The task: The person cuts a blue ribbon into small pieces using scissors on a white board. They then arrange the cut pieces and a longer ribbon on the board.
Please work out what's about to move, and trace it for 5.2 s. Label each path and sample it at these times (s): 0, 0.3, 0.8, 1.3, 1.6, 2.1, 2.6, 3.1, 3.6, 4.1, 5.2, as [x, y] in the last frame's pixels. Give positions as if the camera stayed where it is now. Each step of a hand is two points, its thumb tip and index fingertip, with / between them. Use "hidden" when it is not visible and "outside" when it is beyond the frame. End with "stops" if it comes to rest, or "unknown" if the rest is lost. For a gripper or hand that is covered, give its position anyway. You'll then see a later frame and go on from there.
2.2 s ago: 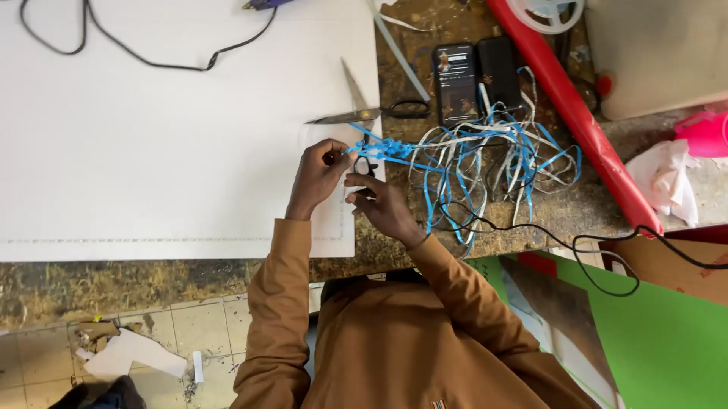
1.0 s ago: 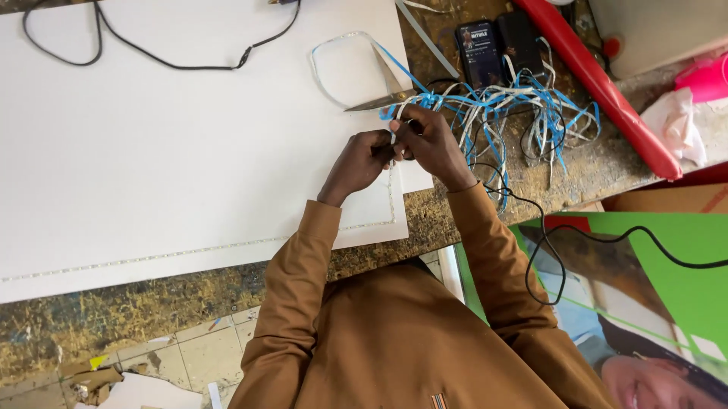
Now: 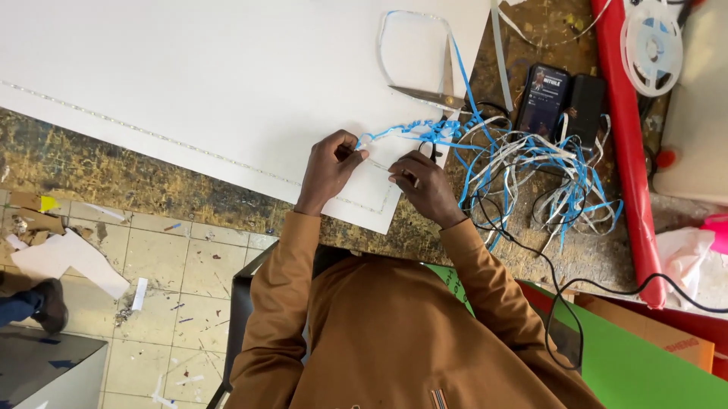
long blue and white ribbon strip: [427, 128] [428, 130] [426, 130] [426, 130] [421, 136] [313, 80] [206, 54] [285, 66] [362, 97] [509, 137] [524, 143]
black-handled scissors: [448, 101] [448, 101] [448, 101] [448, 101] [448, 101] [448, 101] [448, 101] [448, 101] [448, 101] [445, 149] [421, 147]
left hand: [365, 151]/[357, 152] [364, 155]/[356, 154] [364, 157]/[356, 155] [359, 155]/[354, 156] [346, 140]/[332, 137] [234, 75]/[231, 45] [178, 44]/[173, 35] [345, 127]/[358, 94] [303, 77]/[305, 96] [328, 126]/[337, 120] [406, 116]/[406, 116]
right hand: [394, 174]/[391, 171] [397, 169]/[391, 170] [398, 169]/[392, 173] [402, 171]/[391, 174] [405, 171]/[396, 175] [399, 178]/[393, 176] [402, 165]/[399, 150] [400, 127]/[400, 118] [438, 120]/[445, 108] [461, 157]/[467, 150] [438, 140]/[431, 135]

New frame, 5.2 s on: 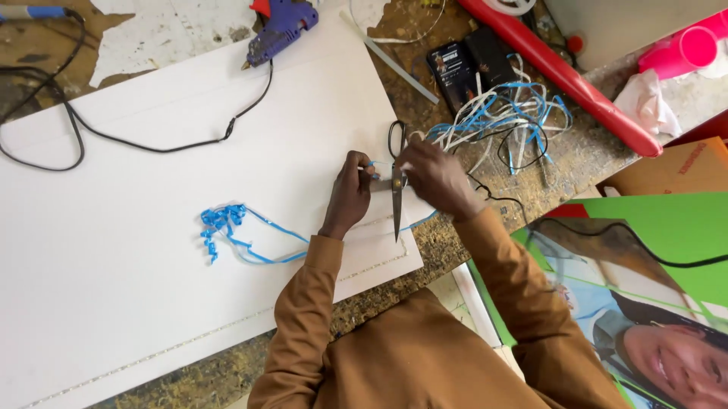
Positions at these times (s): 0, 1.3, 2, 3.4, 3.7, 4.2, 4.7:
long blue and white ribbon strip: [472, 123] [394, 145] [386, 145] [286, 225] [277, 229] [217, 271] [201, 242]
black-handled scissors: [397, 180] [402, 162] [381, 127] stops
left hand: [368, 167]/[368, 167] [396, 195]/[394, 186] [351, 174]/[357, 171] [280, 264]/[274, 265] [295, 278]/[325, 261] [315, 241]/[315, 222] [174, 266]/[185, 258]
right hand: [406, 167]/[399, 168] [405, 133]/[402, 127] [405, 116]/[418, 71] [338, 265]/[329, 265] [303, 256]/[287, 248] [209, 285]/[200, 287] [213, 236]/[192, 197]

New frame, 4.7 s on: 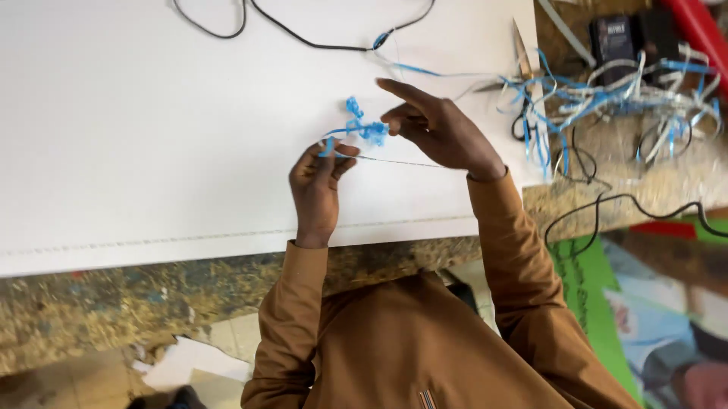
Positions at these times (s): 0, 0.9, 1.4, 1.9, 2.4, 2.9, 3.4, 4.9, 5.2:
long blue and white ribbon strip: [366, 131] [272, 146] [242, 154] [245, 171] [200, 146] [102, 165] [114, 195] [111, 185] [111, 188]
left hand: [329, 148]/[339, 145] [125, 134]/[147, 136] [78, 118]/[75, 111] [283, 177]/[305, 189] [144, 144]/[156, 113] [29, 182]/[31, 160] [38, 212]/[35, 192] outside outside
right hand: [390, 124]/[382, 81] [386, 166]/[383, 162] [313, 207]/[322, 194] [218, 239]/[229, 219] [269, 232]/[265, 208] [243, 210]/[254, 201] [224, 185]/[246, 183] [176, 210]/[177, 191] [201, 209]/[193, 184]

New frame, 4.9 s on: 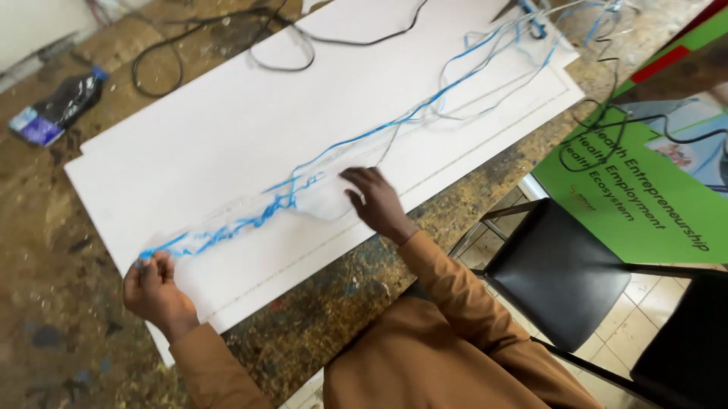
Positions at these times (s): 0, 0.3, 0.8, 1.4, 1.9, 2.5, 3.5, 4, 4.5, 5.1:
long blue and white ribbon strip: [284, 199] [279, 207] [268, 212] [272, 202] [268, 201] [246, 145] [289, 115] [277, 124] [244, 188] [208, 236]
left hand: [146, 257]/[155, 266] [150, 276]/[130, 264] [323, 188]/[322, 185] [86, 268]/[3, 282] [326, 218]/[327, 213] [300, 225]/[305, 226] [277, 221]/[280, 234] [237, 238]/[246, 247] [212, 251]/[218, 251] [170, 271]/[168, 278]
right hand: [345, 190]/[339, 174] [356, 186]/[345, 165] [352, 184]/[349, 183] [338, 198]/[346, 192] [342, 213]/[338, 202] [211, 188]/[177, 174] [425, 137]/[431, 121] [343, 176]/[339, 149] [291, 245]/[286, 226] [251, 242]/[246, 229]

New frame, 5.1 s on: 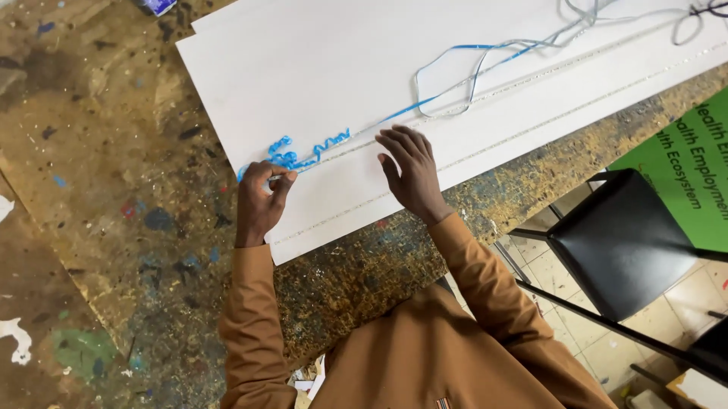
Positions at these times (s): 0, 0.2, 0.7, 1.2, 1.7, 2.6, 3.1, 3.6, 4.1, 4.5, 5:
long blue and white ribbon strip: [336, 141] [317, 151] [230, 177] [316, 140] [320, 140] [318, 140] [317, 140] [316, 139] [381, 94] [388, 90] [387, 77]
left hand: [294, 171]/[288, 179] [274, 172]/[270, 178] [189, 203]/[180, 209] [304, 186]/[299, 164] [263, 200]/[268, 207] [258, 201]/[255, 206] [256, 204]/[257, 207] [259, 202]/[257, 207] [261, 206]/[256, 205] [270, 191]/[256, 171] [379, 82]/[375, 85]
right hand: [379, 154]/[374, 139] [356, 151]/[360, 149] [314, 165]/[317, 164] [314, 175]/[323, 174] [330, 171]/[333, 170] [333, 189]/[323, 184] [331, 189]/[323, 185] [326, 191]/[318, 181] [301, 221]/[303, 177] [425, 149]/[431, 126] [437, 155]/[439, 141]

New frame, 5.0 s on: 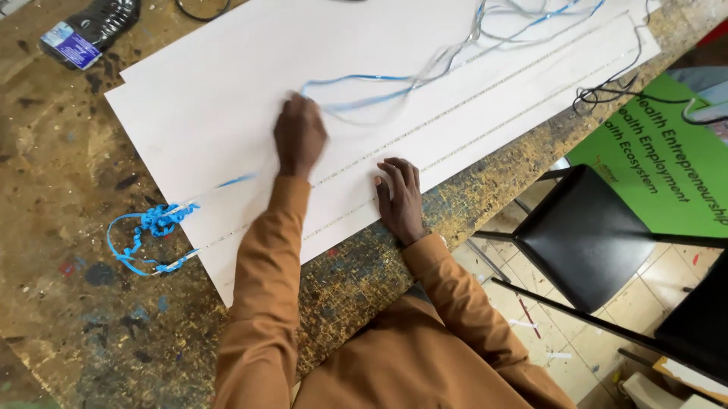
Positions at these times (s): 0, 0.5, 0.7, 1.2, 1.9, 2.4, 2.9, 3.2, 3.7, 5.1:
long blue and white ribbon strip: [324, 105] [479, 26] [479, 26] [479, 26] [479, 26] [479, 26] [479, 26] [479, 26] [475, 19] outside
left hand: [316, 111]/[313, 115] [314, 208]/[291, 185] [311, 213]/[290, 190] [404, 169]/[369, 147] [501, 107]/[460, 95] [537, 91]/[508, 70] [543, 76]/[533, 63] [584, 15]/outside outside outside
right hand: [377, 178]/[378, 164] [322, 205]/[321, 176] [302, 217]/[301, 182] [427, 150]/[429, 109] [598, 34]/outside [529, 85]/[535, 50] [555, 60]/[546, 47] [578, 10]/outside outside outside

